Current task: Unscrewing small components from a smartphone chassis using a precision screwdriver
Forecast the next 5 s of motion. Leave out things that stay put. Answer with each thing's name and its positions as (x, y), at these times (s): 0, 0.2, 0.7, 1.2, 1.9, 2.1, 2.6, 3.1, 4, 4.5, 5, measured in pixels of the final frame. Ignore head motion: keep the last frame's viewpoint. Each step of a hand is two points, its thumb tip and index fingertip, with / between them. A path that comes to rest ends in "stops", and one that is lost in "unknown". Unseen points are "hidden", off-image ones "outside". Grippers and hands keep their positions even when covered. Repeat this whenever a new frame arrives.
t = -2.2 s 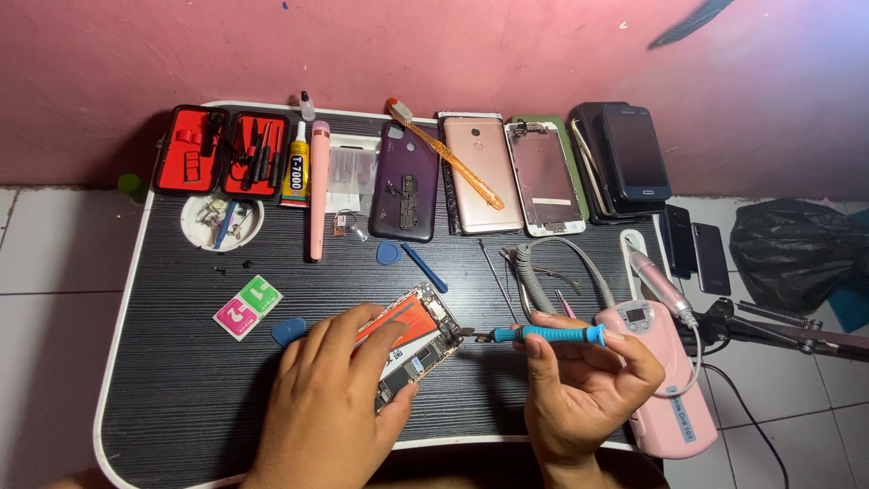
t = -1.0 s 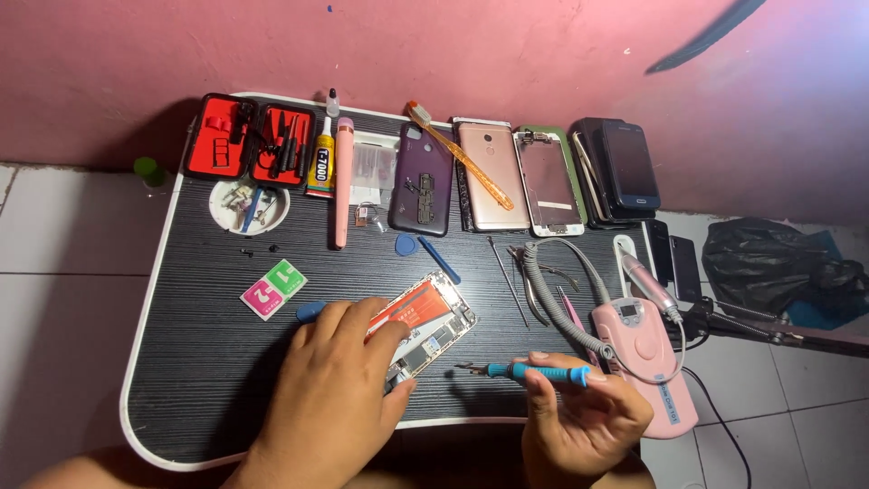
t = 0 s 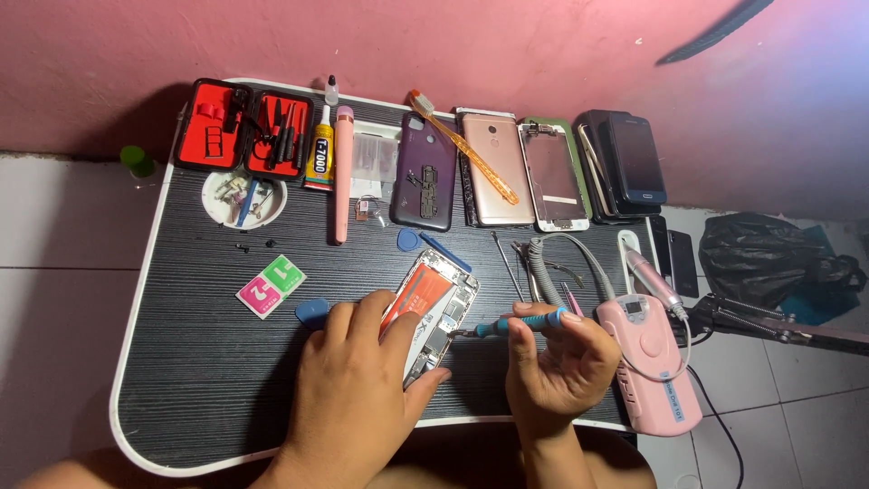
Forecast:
blue precision screwdriver: (511, 325) (512, 328) (507, 330) (507, 332) (501, 329) (495, 338) (492, 342) (503, 336) (500, 330) (518, 313) (510, 313)
left hand: (444, 383)/(412, 316) (443, 381)/(411, 317) (442, 380)/(412, 314) (443, 380)/(415, 310) (446, 382)/(414, 311) (444, 381)/(418, 307) (443, 409)/(440, 292) (448, 414)/(448, 317) (454, 408)/(448, 328) (448, 362)/(442, 329) (455, 369)/(440, 333)
right hand: (519, 325)/(564, 323) (519, 331)/(566, 329) (512, 336)/(558, 334) (510, 337)/(558, 337) (493, 343)/(539, 330) (492, 345)/(529, 347) (483, 358)/(515, 355) (501, 344)/(530, 342) (491, 340)/(534, 333) (535, 317)/(574, 300) (522, 316)/(558, 299)

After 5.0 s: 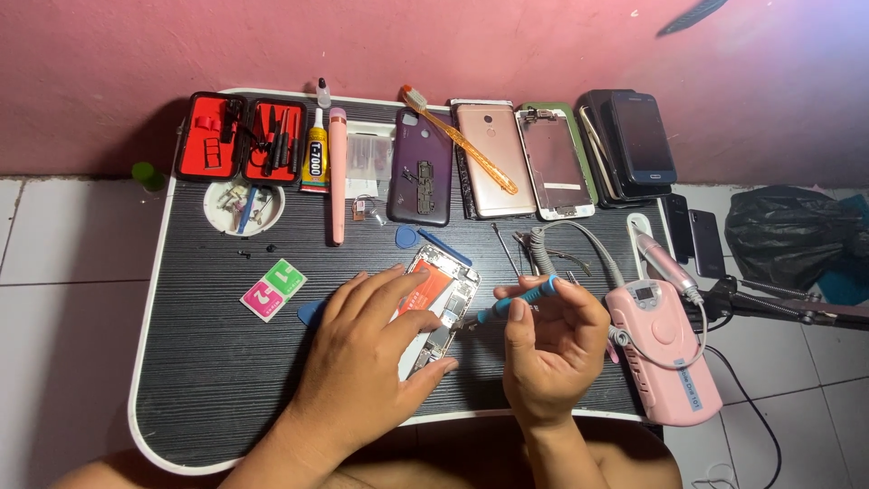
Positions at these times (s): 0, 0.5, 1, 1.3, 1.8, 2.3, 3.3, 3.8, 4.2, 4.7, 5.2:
blue precision screwdriver: (506, 306) (503, 313) (501, 310) (494, 319) (493, 319) (474, 327) (487, 317) (500, 313) (502, 308) (552, 323) (540, 332)
left hand: (454, 363)/(436, 328) (453, 368)/(436, 328) (451, 368)/(434, 330) (448, 366)/(433, 327) (448, 367)/(432, 328) (453, 365)/(435, 325) (453, 369)/(440, 320) (451, 370)/(438, 320) (451, 374)/(433, 308) (444, 365)/(417, 278) (450, 375)/(423, 276)
right hand: (519, 307)/(555, 289) (514, 316)/(552, 301) (514, 313)/(551, 297) (510, 335)/(537, 319) (494, 325)/(531, 318) (475, 332)/(510, 326) (513, 330)/(528, 311) (518, 314)/(550, 300) (528, 304)/(560, 288) (585, 328)/(633, 340) (553, 358)/(554, 302)

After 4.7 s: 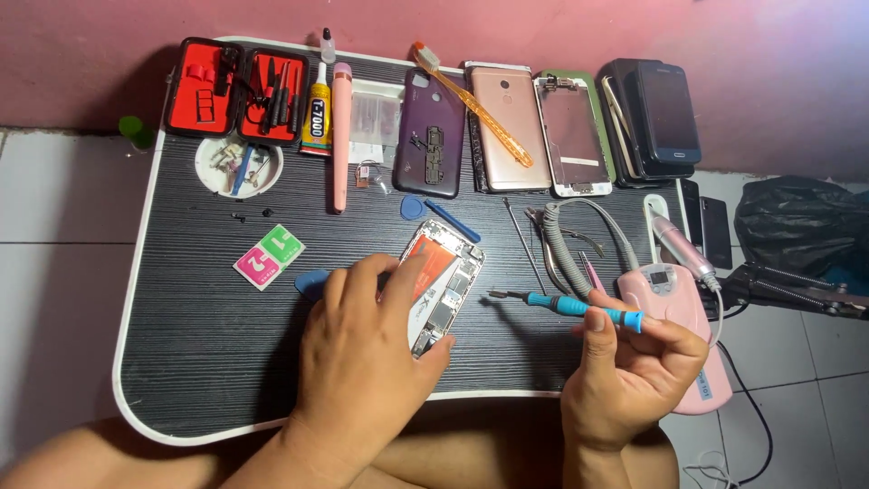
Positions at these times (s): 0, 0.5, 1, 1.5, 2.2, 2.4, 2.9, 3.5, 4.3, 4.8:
opened smartphone chassis with orange battery: (426, 293) (436, 304) (445, 303) (373, 266) (367, 268) (368, 273) (363, 273) (368, 269) (376, 271) (375, 274)
blue precision screwdriver: (562, 306) (547, 315) (552, 313) (517, 311) (490, 313) (497, 320) (505, 333) (488, 314) stops
left hand: (446, 345)/(421, 252) (452, 356)/(426, 251) (468, 307)/(453, 257) (414, 265)/(425, 248) (405, 265)/(419, 251) (408, 271)/(423, 254) (403, 272)/(377, 207) (404, 267)/(418, 240) (411, 273)/(422, 250) (411, 275)/(419, 251)
right hand: (598, 312)/(649, 326) (560, 342)/(564, 284) (574, 337)/(561, 303) (524, 316)/(529, 296) (500, 312)/(495, 299) (507, 317)/(501, 304) (521, 332)/(514, 315) (496, 311)/(493, 298) (498, 294)/(497, 351) (443, 327)/(503, 246)

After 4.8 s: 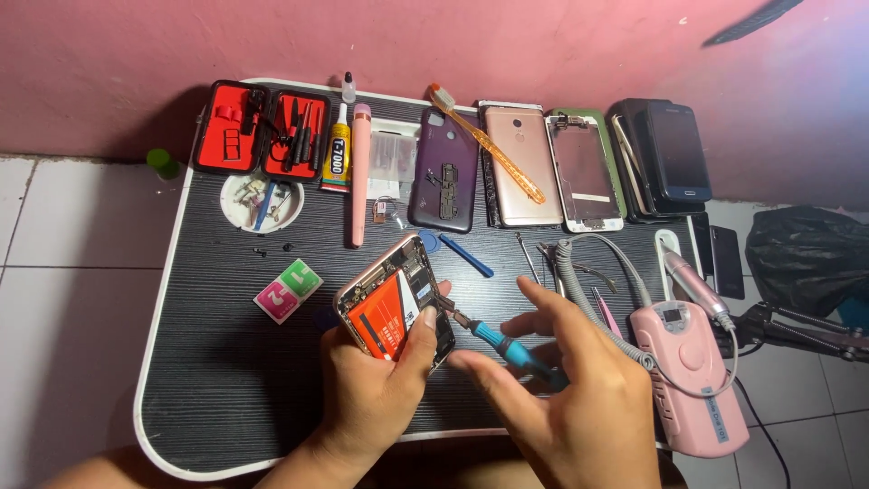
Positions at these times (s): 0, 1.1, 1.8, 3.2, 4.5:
blue precision screwdriver: (505, 348) (500, 348) (505, 353) (523, 383) (501, 359)
left hand: (430, 313)/(438, 289) (427, 314)/(438, 287) (428, 315)/(439, 288) (430, 325)/(422, 270) (426, 317)/(435, 284)
right hand: (461, 366)/(520, 287) (478, 343)/(492, 333) (478, 351)/(494, 336) (514, 386)/(525, 376) (491, 349)/(503, 357)

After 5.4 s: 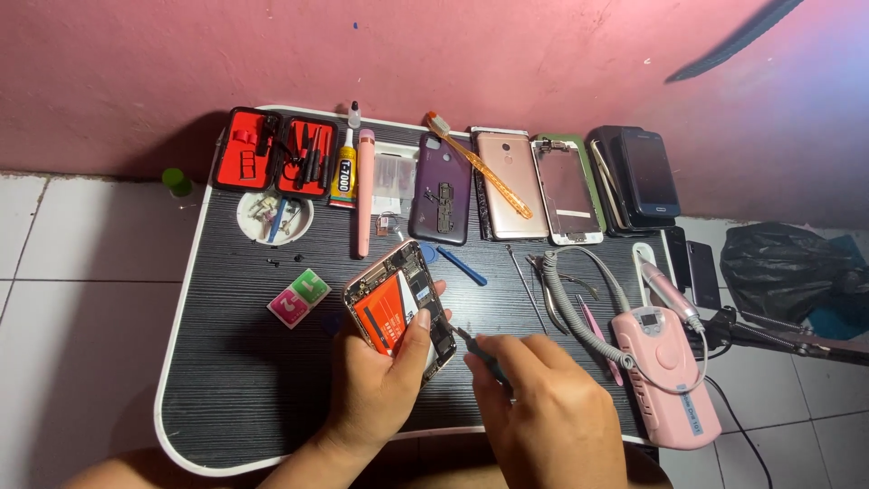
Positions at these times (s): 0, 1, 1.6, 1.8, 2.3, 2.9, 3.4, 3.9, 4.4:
opened smartphone chassis with orange battery: (399, 316) (395, 317) (414, 351) (417, 351) (451, 343) (460, 342) stops
blue precision screwdriver: (500, 374) (507, 365) (513, 316) (516, 325) (525, 323) (529, 325) (528, 323) (531, 324) (553, 328)
left hand: (423, 315)/(434, 286) (419, 308)/(418, 278) (448, 352)/(442, 282) (455, 358)/(453, 286) (480, 319)/(476, 283) (490, 282)/(496, 263) (457, 194)/(453, 195) (445, 189)/(451, 190) (468, 298)/(461, 279)
right hand: (472, 363)/(480, 342) (486, 360)/(500, 348) (506, 319)/(511, 303) (504, 325)/(510, 308) (517, 325)/(518, 310) (519, 326)/(520, 310) (518, 325)/(516, 311) (523, 326)/(521, 310) (562, 341)/(567, 317)

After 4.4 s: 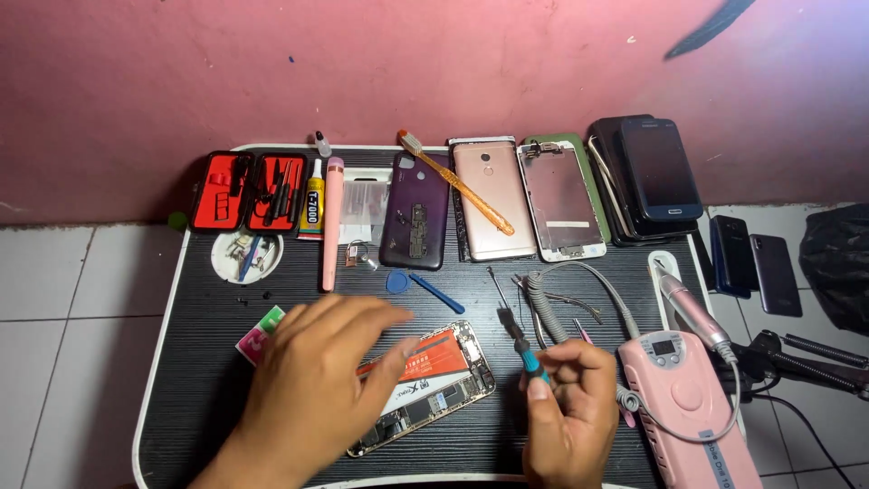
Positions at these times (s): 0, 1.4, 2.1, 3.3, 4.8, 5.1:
blue precision screwdriver: (532, 367) (510, 400) (483, 398) (472, 398) (444, 406) (432, 419)
left hand: (411, 343)/(408, 321) (372, 432)/(416, 412) (385, 447)/(409, 397) (388, 445)/(409, 397) (386, 445)/(406, 399) (385, 444)/(404, 403)
right hand: (542, 383)/(551, 353) (495, 411)/(566, 394) (471, 413)/(533, 397) (463, 412)/(520, 397) (459, 431)/(476, 410) (457, 439)/(463, 427)

